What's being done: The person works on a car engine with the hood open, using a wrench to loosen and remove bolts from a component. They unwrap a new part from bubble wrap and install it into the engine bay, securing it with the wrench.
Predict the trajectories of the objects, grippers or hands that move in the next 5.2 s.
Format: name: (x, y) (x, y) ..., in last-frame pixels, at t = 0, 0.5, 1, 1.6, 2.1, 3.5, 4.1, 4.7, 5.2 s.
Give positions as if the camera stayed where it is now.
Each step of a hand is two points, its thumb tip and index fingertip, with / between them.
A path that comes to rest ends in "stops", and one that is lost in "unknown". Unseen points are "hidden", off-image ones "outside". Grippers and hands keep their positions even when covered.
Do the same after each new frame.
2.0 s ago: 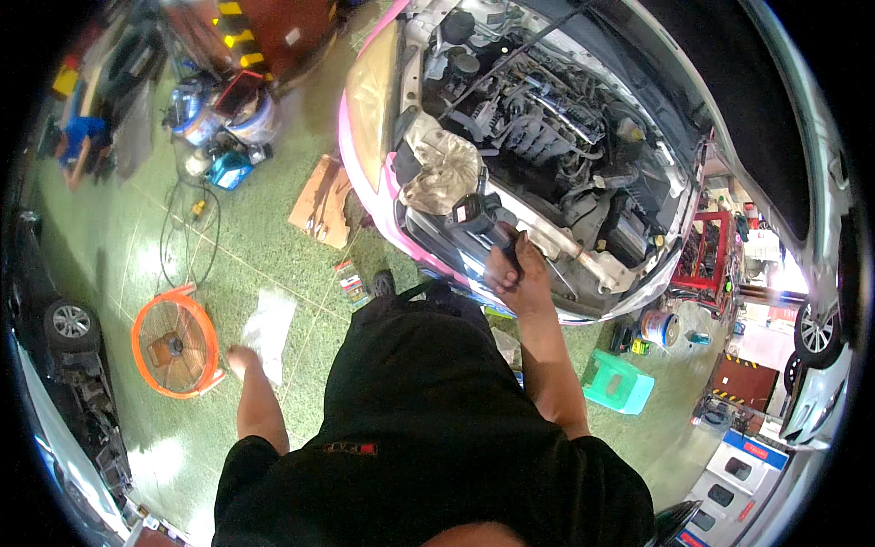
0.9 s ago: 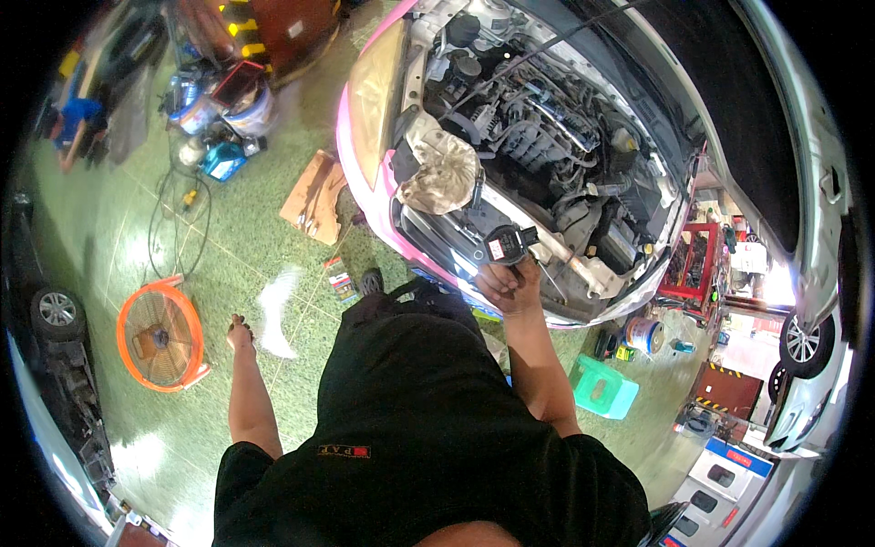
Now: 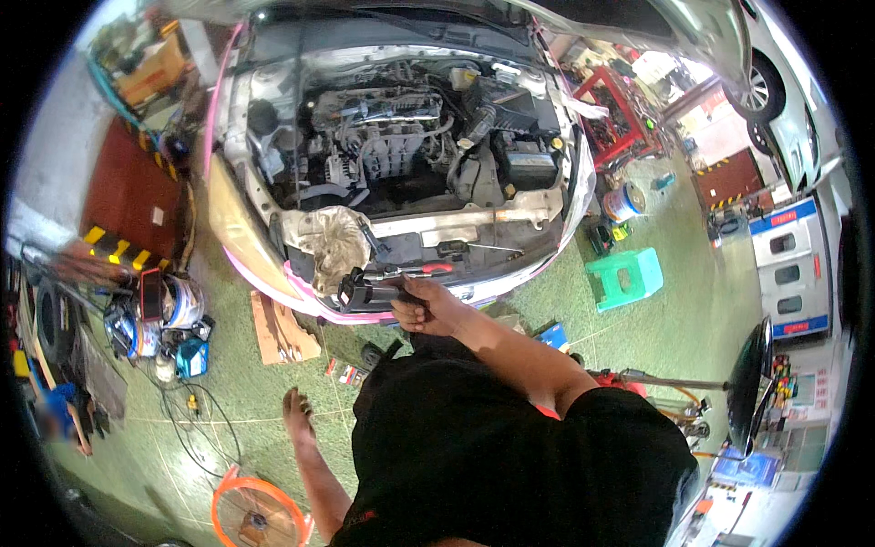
black ignition coil with white label: (372, 291) (426, 262) (437, 172) (382, 63) (390, 69) (489, 74) (536, 128) (539, 133) (540, 119)
left hand: (294, 394)/(295, 389) (426, 262)/(415, 242) (444, 179)/(431, 162) (381, 69)/(386, 56) (384, 75)/(395, 66) (486, 83)/(489, 69) (546, 142)/(548, 121) (551, 152)/(553, 125) (538, 139)/(546, 113)
right hand: (405, 274)/(378, 286) (461, 255)/(435, 265) (485, 163)/(476, 162) (487, 88)/(499, 85) (492, 87)/(503, 84) (493, 84)/(494, 83) (548, 142)/(547, 134) (550, 147)/(559, 136) (536, 142)/(551, 127)

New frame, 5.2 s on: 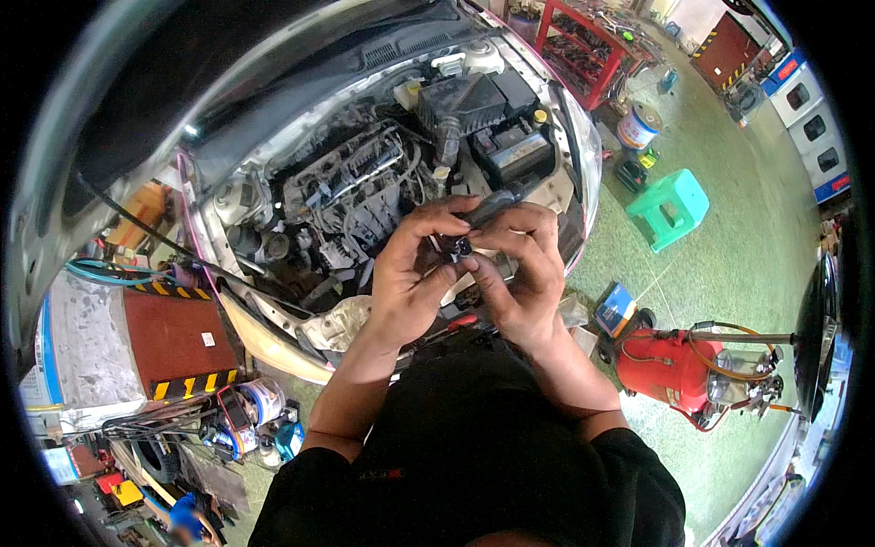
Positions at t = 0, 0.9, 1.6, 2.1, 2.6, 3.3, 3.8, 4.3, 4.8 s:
black ignition coil with white label: (462, 232) (445, 247) (439, 238) (431, 242) (421, 239) (409, 229) (409, 234) (316, 122) (332, 130)
left hand: (469, 264)/(464, 226) (472, 266)/(450, 220) (464, 267)/(443, 211) (457, 262)/(439, 215) (451, 257)/(431, 216) (433, 257)/(413, 219) (427, 260)/(413, 230) (302, 132)/(299, 127) (336, 139)/(334, 128)
right hand: (471, 262)/(479, 239) (473, 253)/(479, 232) (464, 251)/(475, 230) (463, 250)/(475, 225) (457, 246)/(465, 225) (435, 254)/(434, 226) (441, 238)/(439, 220) (447, 85)/(463, 76) (449, 86)/(464, 77)

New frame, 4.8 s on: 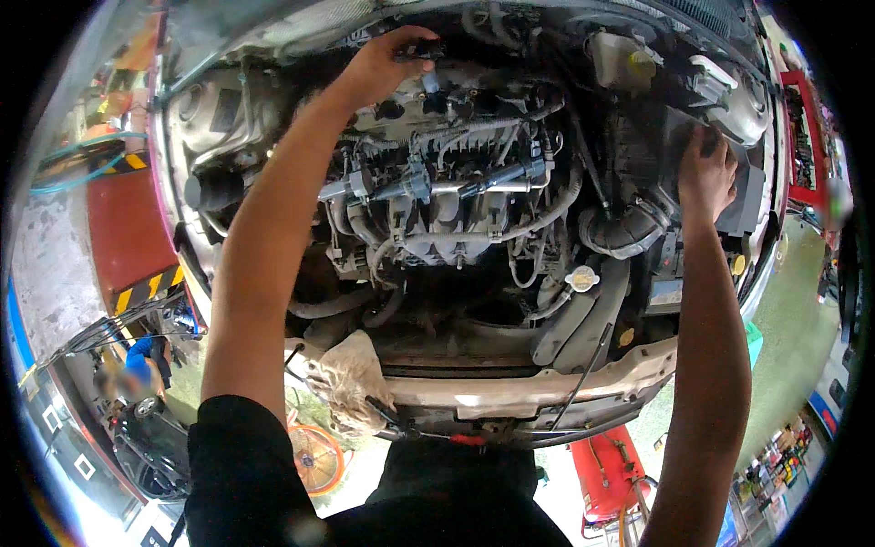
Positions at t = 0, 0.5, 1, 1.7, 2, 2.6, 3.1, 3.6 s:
black ignition coil with white label: (425, 57) (438, 87) (451, 90) (481, 96) (470, 99) (446, 93) (449, 99) (449, 99)
dark blue-grey ignition coil: (506, 175) (506, 175) (506, 175) (506, 175) (506, 175) (506, 175) (506, 175) (518, 157)
left hand: (429, 65)/(434, 37) (431, 103)/(451, 78) (441, 107)/(456, 92) (467, 118)/(480, 103) (449, 110)/(468, 97) (426, 107)/(434, 82) (427, 109)/(438, 86) (483, 187)/(501, 151)

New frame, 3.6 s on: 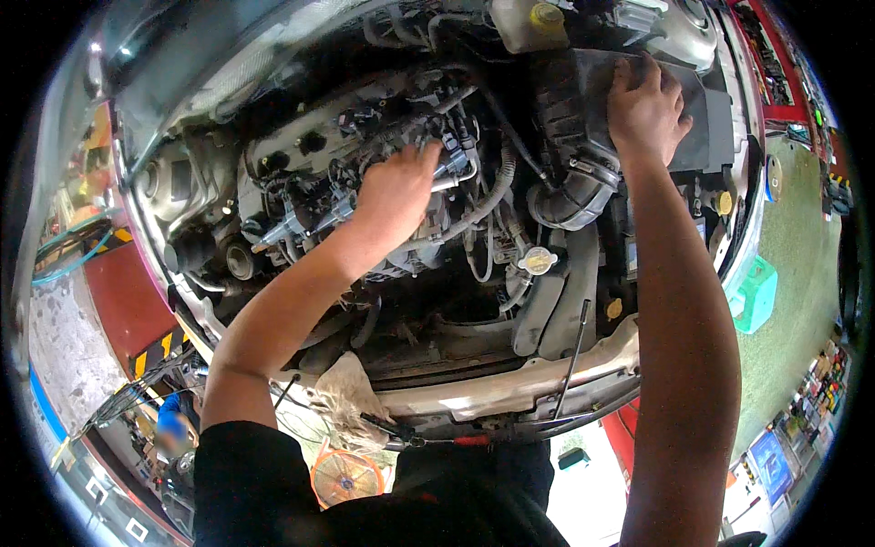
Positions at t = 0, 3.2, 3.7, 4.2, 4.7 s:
dark blue-grey ignition coil: (440, 155) (392, 93) (380, 84) (395, 106) (395, 106)
left hand: (417, 193)/(424, 153) (387, 104)/(396, 81) (377, 94)/(386, 74) (269, 161)/(263, 146) (344, 226)/(328, 191)

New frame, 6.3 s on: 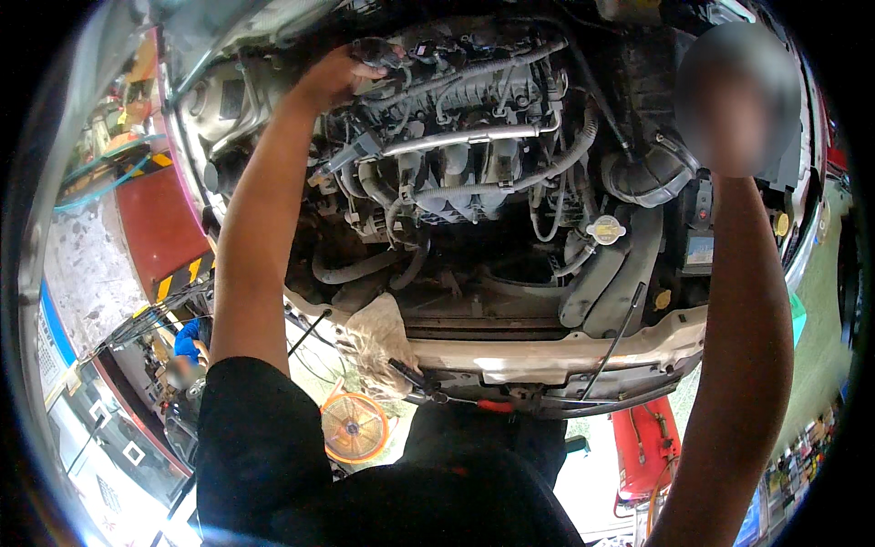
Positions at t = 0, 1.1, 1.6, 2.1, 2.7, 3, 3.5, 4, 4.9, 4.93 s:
grey ignition coil: (351, 152) (351, 152) (351, 152) (349, 134) (346, 49) (346, 59) (327, 68) (321, 70) stops
left hand: (380, 74)/(393, 53) (375, 71)/(373, 62) (298, 168)/(283, 161) (352, 145)/(348, 149) (308, 42)/(318, 46) (346, 64)/(338, 56) (327, 79)/(338, 52) (325, 91)/(338, 53) (314, 83)/(319, 57) (312, 83)/(317, 61)

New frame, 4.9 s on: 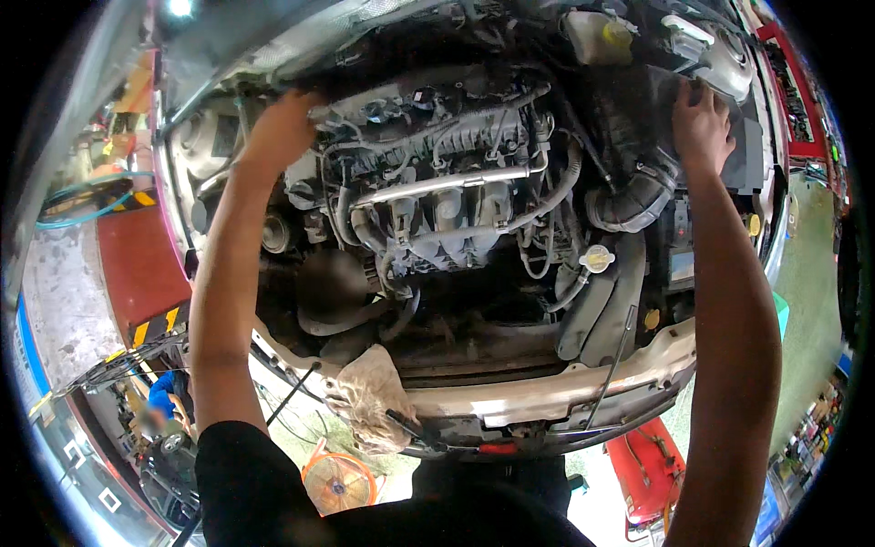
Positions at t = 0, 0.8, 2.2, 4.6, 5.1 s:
left hand: (306, 127)/(311, 105) (332, 132)/(313, 141) (440, 100)/(447, 90) (440, 91)/(439, 83) (415, 112)/(415, 85)
right hand: (676, 80)/(695, 75) (672, 75)/(696, 75) (679, 84)/(701, 84) (680, 79)/(705, 80) (665, 89)/(676, 71)

